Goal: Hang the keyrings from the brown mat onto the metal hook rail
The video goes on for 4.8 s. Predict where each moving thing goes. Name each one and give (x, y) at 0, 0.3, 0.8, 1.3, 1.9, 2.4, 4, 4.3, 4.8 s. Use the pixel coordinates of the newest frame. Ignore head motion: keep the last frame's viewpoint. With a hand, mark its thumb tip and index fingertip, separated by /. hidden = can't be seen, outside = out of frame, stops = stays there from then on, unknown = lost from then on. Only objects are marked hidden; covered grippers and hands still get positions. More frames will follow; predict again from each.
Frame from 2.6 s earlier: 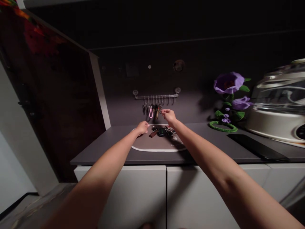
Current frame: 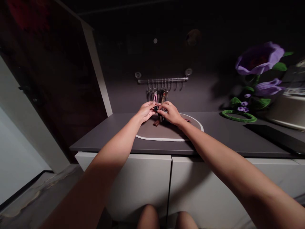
keyring with brown leather strap: (157, 116) (157, 115) (158, 115) (165, 111) (171, 101) hidden hidden (169, 99) (169, 100)
left hand: (156, 102)/(157, 103) (155, 102)/(156, 103) (160, 104)/(158, 105) (163, 107)/(162, 107) (161, 107)/(161, 111) (161, 109)/(162, 112) (161, 111)/(163, 113) stops
right hand: (159, 111)/(158, 110) (160, 107)/(160, 108) (164, 102)/(165, 103) (169, 99)/(170, 101) (171, 89)/(172, 92) unknown

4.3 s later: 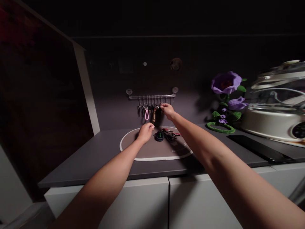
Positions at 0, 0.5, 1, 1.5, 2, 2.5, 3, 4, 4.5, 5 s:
keyring with dark keys: (168, 134) (168, 134) (168, 134) (169, 136) (168, 136) (168, 136) (170, 133) (168, 112) (165, 107) (165, 109)
left hand: (153, 127)/(155, 129) (153, 127)/(155, 129) (155, 127)/(157, 129) (158, 129)/(160, 130) (160, 131)/(161, 132) (161, 132)/(162, 132) (160, 129)/(161, 130) (159, 127)/(161, 130) stops

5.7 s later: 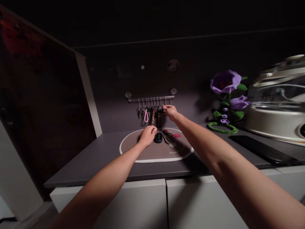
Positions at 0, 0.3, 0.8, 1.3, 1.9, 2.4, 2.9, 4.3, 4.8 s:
key bunch with green-black fob: (160, 137) (160, 137) (160, 137) (160, 137) (159, 137) (159, 133) (160, 134) (161, 130) (164, 124)
left hand: (156, 129)/(157, 130) (156, 129)/(157, 130) (156, 130)/(157, 130) (156, 131)/(158, 131) (157, 130)/(158, 131) (162, 134)/(159, 130) (157, 128)/(160, 127) (155, 127)/(158, 124) (155, 127)/(156, 124)
right hand: (163, 107)/(163, 107) (164, 109)/(164, 109) (162, 129)/(161, 129) (163, 132)/(159, 132) (162, 130)/(160, 131) (160, 127)/(160, 129) (158, 124)/(160, 124) (162, 119)/(162, 121) (165, 113)/(164, 116)

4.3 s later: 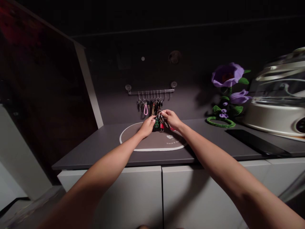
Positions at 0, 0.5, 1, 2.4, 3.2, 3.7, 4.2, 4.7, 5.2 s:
key bunch with green-black fob: (160, 123) (163, 116) (167, 105) (167, 107) stops
keyring with red tag: (172, 129) (172, 129) (172, 129) (172, 129) (172, 128) (171, 128) (171, 124) (176, 115) (176, 100)
left hand: (155, 120)/(157, 116) (154, 119)/(155, 117) (154, 119)/(155, 123) (155, 120)/(156, 123) (154, 122)/(155, 126) stops
right hand: (161, 111)/(161, 114) (164, 105)/(164, 109) (168, 95)/(168, 98) (170, 104)/(172, 103) (169, 127)/(171, 129) (169, 127)/(169, 128) (167, 121)/(169, 122) (173, 110)/(175, 111) (174, 95)/(175, 95)

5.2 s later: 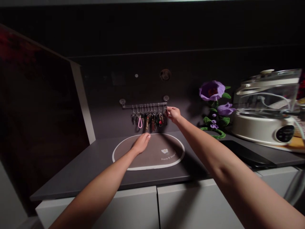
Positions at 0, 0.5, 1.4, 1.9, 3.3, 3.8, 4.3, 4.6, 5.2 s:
keyring with brown leather strap: (153, 122) (153, 122) (153, 122) (153, 122) (151, 120) (149, 129) (146, 141) (146, 148) (146, 148)
keyring with dark keys: (156, 119) (156, 119) (156, 119) (156, 119) (153, 118) (152, 127) (150, 137) hidden hidden
key bunch with green-black fob: (160, 120) (160, 120) (160, 120) (160, 120) (155, 118) (153, 107) (153, 136) (159, 144) (159, 144)
keyring with red tag: (168, 113) (167, 116) (165, 117) (165, 117) hidden hidden (157, 130) hidden hidden
keyring with pink loop: (140, 122) (140, 122) (140, 122) (140, 122) (146, 120) (147, 106) (138, 135) (139, 149) (139, 149)
keyring with tan patterned strap: (147, 123) (147, 123) (147, 123) (147, 123) (149, 120) (146, 129) (143, 141) stops
keyring with silver keys: (136, 120) (136, 120) (136, 120) (136, 120) hidden hidden (135, 134) (130, 150) (130, 150)
left hand: (149, 136)/(150, 139) (149, 135)/(150, 138) (146, 149)/(131, 122) (143, 151)/(130, 128) (136, 113)/(144, 110) unknown
right hand: (166, 108)/(167, 108) (165, 112)/(165, 111) (157, 145)/(165, 121) (159, 147)/(163, 126) (162, 111)/(159, 111) (164, 101)/(161, 102) (155, 127)/(151, 129) (159, 132)/(159, 135) (168, 139)/(170, 140)

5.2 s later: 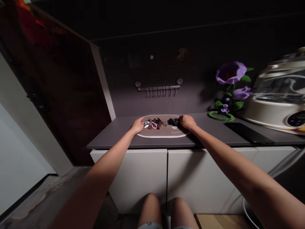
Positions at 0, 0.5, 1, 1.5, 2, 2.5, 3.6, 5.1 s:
small keyring with silver keys: hidden hidden hidden hidden hidden hidden (148, 117) (147, 97)
left hand: (144, 123)/(145, 120) (144, 123)/(144, 117) (141, 108)/(140, 121) (141, 110)/(140, 124) (152, 110)/(150, 112) (151, 120)/(151, 121) (148, 113)/(147, 113) (142, 111)/(144, 114)
right hand: (179, 119)/(180, 121) (175, 118)/(175, 117) (170, 106)/(172, 120) (170, 109)/(173, 122) (154, 110)/(154, 111) (155, 118)/(153, 118) (150, 115)/(149, 115) (147, 94)/(148, 94)

